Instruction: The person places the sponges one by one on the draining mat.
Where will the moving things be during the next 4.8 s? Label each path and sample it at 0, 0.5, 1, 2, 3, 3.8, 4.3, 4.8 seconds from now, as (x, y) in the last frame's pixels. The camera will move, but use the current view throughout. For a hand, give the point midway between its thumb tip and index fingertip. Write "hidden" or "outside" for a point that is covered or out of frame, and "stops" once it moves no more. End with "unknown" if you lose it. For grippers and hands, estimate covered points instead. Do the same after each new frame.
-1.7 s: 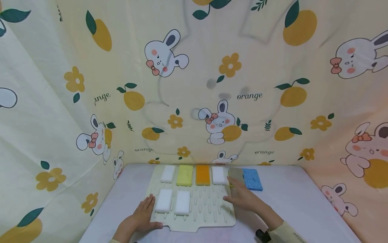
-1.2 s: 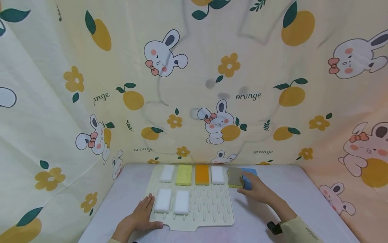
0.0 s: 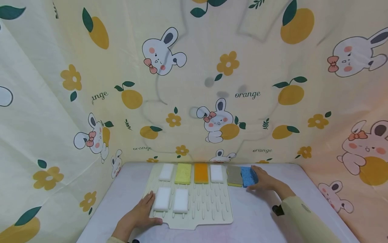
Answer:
blue sponge: (249, 176) (248, 176) (249, 176) (254, 172) (237, 177) (223, 186) (215, 191) (206, 195)
right hand: (253, 177) (253, 177) (253, 177) (259, 174) (242, 178) (227, 187) (219, 192) (210, 196)

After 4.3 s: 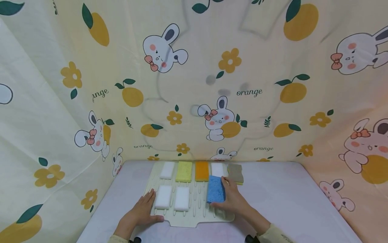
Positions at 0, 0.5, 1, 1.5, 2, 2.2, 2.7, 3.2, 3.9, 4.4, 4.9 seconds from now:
blue sponge: (216, 189) (207, 193) (203, 197) stops
right hand: (220, 190) (211, 194) (206, 197) (202, 197) (202, 197) (205, 195) (217, 187) (229, 180) (239, 174) stops

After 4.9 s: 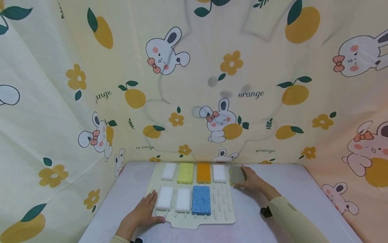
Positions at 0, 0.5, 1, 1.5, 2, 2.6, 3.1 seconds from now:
gray and yellow scouring sponge: (237, 175) (238, 176) (239, 178) (238, 182) (235, 186) (228, 194) (223, 199)
right hand: (241, 175) (243, 176) (243, 178) (242, 181) (239, 186) (233, 194) (228, 198)

